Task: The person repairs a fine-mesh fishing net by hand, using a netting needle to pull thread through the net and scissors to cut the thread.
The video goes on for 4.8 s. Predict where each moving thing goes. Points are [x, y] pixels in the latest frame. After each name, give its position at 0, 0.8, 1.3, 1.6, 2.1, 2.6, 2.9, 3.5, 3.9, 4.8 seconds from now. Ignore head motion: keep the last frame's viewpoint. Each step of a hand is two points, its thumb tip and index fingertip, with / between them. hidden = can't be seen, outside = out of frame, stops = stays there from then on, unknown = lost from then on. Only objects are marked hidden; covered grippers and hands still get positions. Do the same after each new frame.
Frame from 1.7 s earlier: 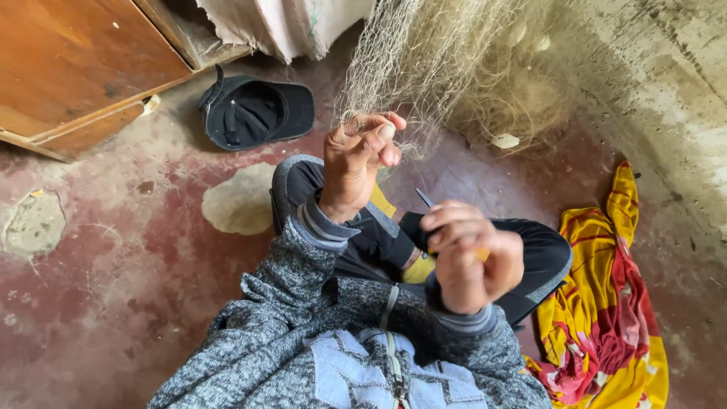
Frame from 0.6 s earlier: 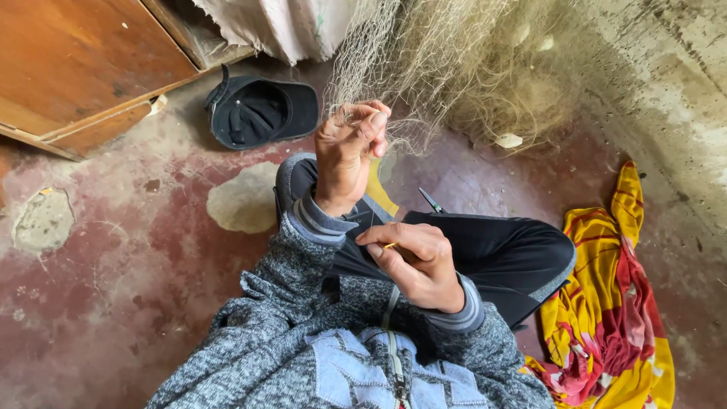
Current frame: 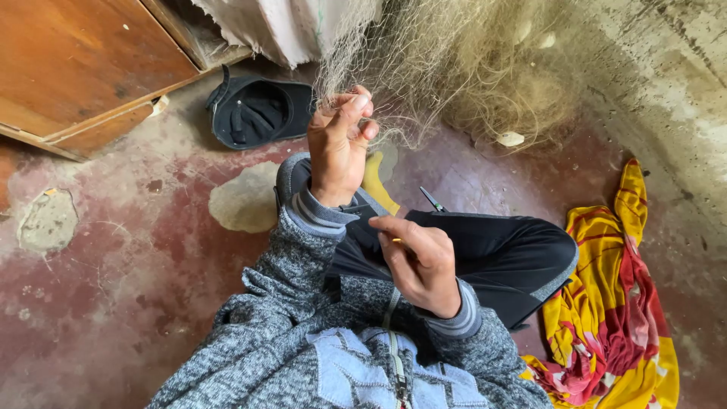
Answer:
fine-mesh fishing net: [437, 55] [439, 54] [438, 54] [438, 53] [442, 52] [436, 45] [421, 35] [408, 28] stops
orange-yellow netting needle: [399, 241] [361, 264] [389, 257] [391, 253] [394, 248] [428, 112] [416, 104] [456, 91] [416, 88] [418, 100]
left hand: [364, 99]/[364, 100] [388, 107]/[383, 116] [372, 99]/[388, 116] [378, 104]/[390, 116] [392, 104]/[377, 115] [398, 115]/[381, 125] [399, 111]/[380, 121] [393, 100]/[377, 107] [395, 103]/[379, 110] [397, 106]/[378, 114]
right hand: [385, 234]/[370, 224] [365, 253]/[347, 254] [383, 253]/[370, 250] [385, 250]/[373, 247] [390, 249]/[379, 237] [429, 112]/[416, 108] [408, 100]/[414, 84] [456, 84]/[451, 84] [424, 83]/[413, 86] [412, 94]/[406, 99]

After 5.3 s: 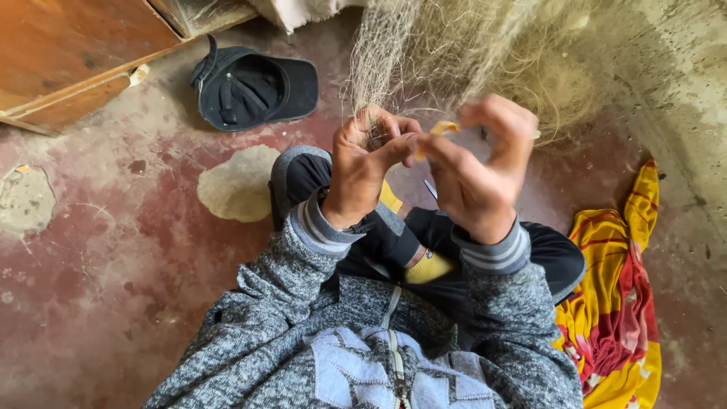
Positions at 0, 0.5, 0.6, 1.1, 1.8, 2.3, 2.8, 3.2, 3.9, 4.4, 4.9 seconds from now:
fine-mesh fishing net: [443, 48] [445, 49] [445, 49] [463, 55] [455, 58] [454, 61] [463, 60] [467, 60] [458, 63] [463, 64] [469, 66]
orange-yellow netting needle: [438, 132] [510, 230] [509, 218] [511, 269] [455, 166] [435, 190] [441, 200] [464, 186] [483, 188] [492, 190] [473, 231]
left hand: [421, 136]/[399, 147] [418, 137]/[396, 143] [414, 136]/[393, 143] [420, 138]/[399, 146] [411, 141]/[389, 151] [409, 148]/[387, 158] [422, 158]/[387, 166] [422, 155]/[388, 165] [422, 165]/[396, 168] [397, 149]/[380, 152] [425, 153]/[406, 139]
right hand: [435, 145]/[427, 138] [522, 231]/[512, 226] [486, 220]/[493, 216] [488, 255]/[479, 251] [445, 164]/[434, 151] [432, 182]/[418, 174] [436, 191]/[422, 186] [451, 177]/[438, 166] [469, 171]/[448, 161] [484, 174]/[457, 163] [478, 220]/[429, 201]

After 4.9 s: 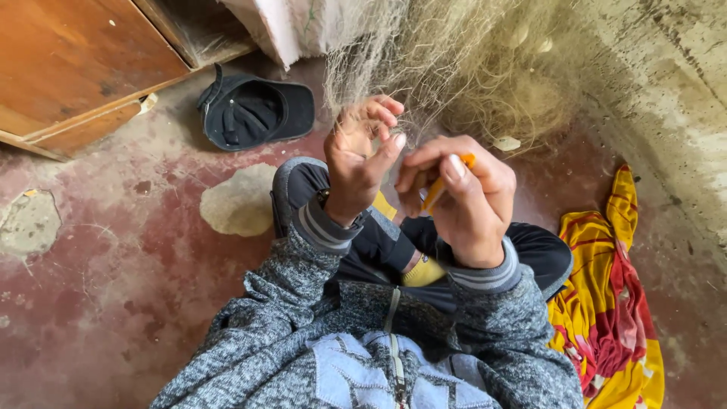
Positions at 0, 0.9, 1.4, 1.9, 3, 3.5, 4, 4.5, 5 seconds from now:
orange-yellow netting needle: [446, 180] [489, 112] [539, 172] [697, 139] [418, 121] [412, 124] [418, 145] [416, 117] [414, 121]
left hand: [406, 135]/[389, 122] [402, 120]/[396, 104] [403, 124]/[395, 107] [372, 111]/[382, 109] [359, 108]/[379, 118] [366, 111]/[385, 118] stops
right hand: [449, 166]/[409, 160] [494, 97]/[445, 83] [558, 170]/[488, 156] outside/[672, 133] [409, 115]/[404, 110] [406, 120]/[411, 88] [418, 139]/[425, 132] [432, 112]/[417, 112] [422, 119]/[407, 116]

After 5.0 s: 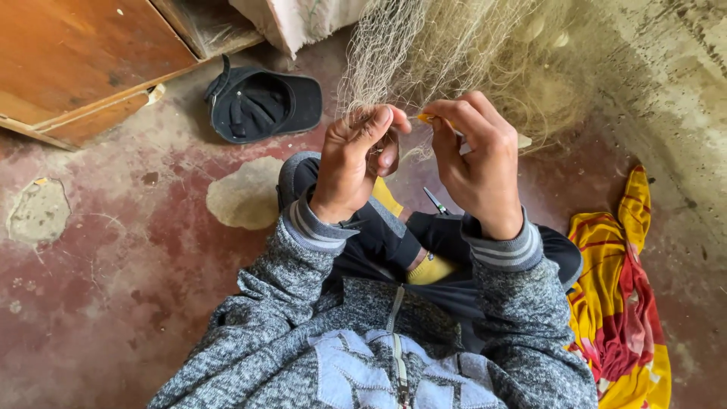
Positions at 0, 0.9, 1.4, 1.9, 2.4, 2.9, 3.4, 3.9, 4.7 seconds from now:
fine-mesh fishing net: [445, 52] [444, 54] [442, 57] [445, 59] [441, 62] [437, 56] [445, 58] [467, 58] [465, 60]
orange-yellow netting needle: [432, 119] [447, 131] [508, 186] [577, 219] [564, 171] [546, 118] [490, 145] [463, 188] [477, 158]
left hand: [385, 110]/[402, 117] [384, 111]/[403, 118] [361, 109]/[393, 108] [375, 123]/[391, 130] [376, 126]/[392, 131] [375, 127]/[388, 129] [383, 121]/[392, 112] [430, 108]/[431, 110] [388, 98]/[405, 91]
right hand: [440, 117]/[425, 114] [431, 124]/[422, 124] [469, 179]/[468, 175] [515, 199]/[514, 196] [512, 158]/[500, 158] [540, 78]/[529, 79] [448, 139]/[437, 129] [420, 169]/[409, 165] [440, 149]/[432, 150]

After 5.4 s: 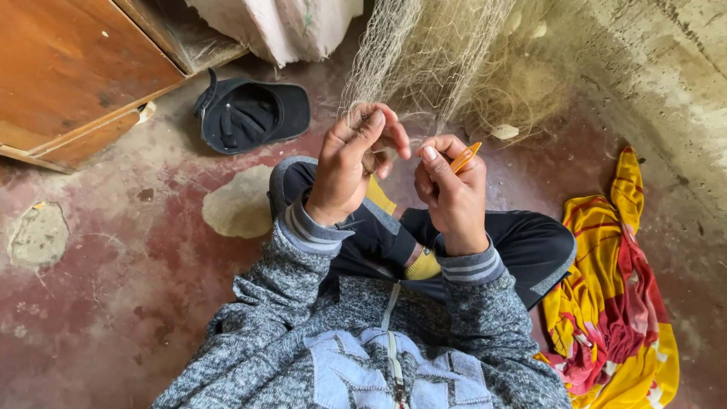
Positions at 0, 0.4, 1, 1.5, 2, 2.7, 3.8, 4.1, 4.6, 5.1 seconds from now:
orange-yellow netting needle: [462, 159] [465, 158] [448, 173] [455, 196] [391, 234] [398, 223] [399, 227] [405, 224] [420, 212] [448, 187]
left hand: [381, 115]/[393, 119] [377, 122]/[384, 125] [364, 122]/[374, 124] [375, 145]/[380, 159] [374, 144]/[376, 168] [374, 137]/[380, 154] [393, 148]/[385, 140] [387, 142]/[380, 141] [368, 130]/[371, 148] [383, 122]/[393, 120]
right hand: [427, 148]/[419, 150] [434, 143]/[427, 137] [419, 148]/[411, 138] [431, 163]/[420, 149] [361, 211]/[346, 202] [370, 212]/[354, 213] [368, 217]/[352, 216] [377, 211]/[361, 212] [393, 196]/[378, 192] [418, 161]/[401, 156]

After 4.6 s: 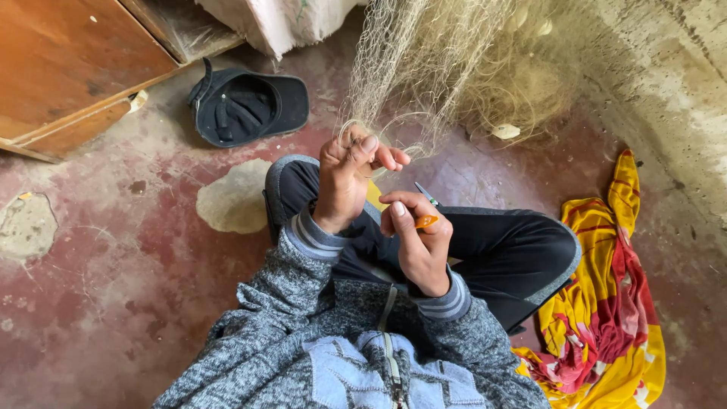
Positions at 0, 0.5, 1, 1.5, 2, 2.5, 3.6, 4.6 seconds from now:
fine-mesh fishing net: [438, 52] [446, 45] [456, 27] [455, 25] [454, 21] [466, 19] [465, 18] [454, 17]
orange-yellow netting needle: [423, 223] [453, 200] [480, 120] [490, 121] [489, 120] [446, 230] [458, 123] [453, 88]
left hand: [372, 137]/[374, 156] [387, 129]/[397, 127] [365, 111]/[372, 120] [405, 86]/[416, 69] [396, 76]/[410, 76] [404, 98]/[412, 91] [414, 113]/[409, 98] [396, 114]/[394, 113]
right hand: [396, 206]/[380, 201] [424, 173]/[405, 167] [447, 110]/[443, 112] [457, 105]/[455, 114] [461, 105]/[460, 115] [430, 223]/[413, 206] [472, 125]/[457, 106] [437, 94]/[433, 76]

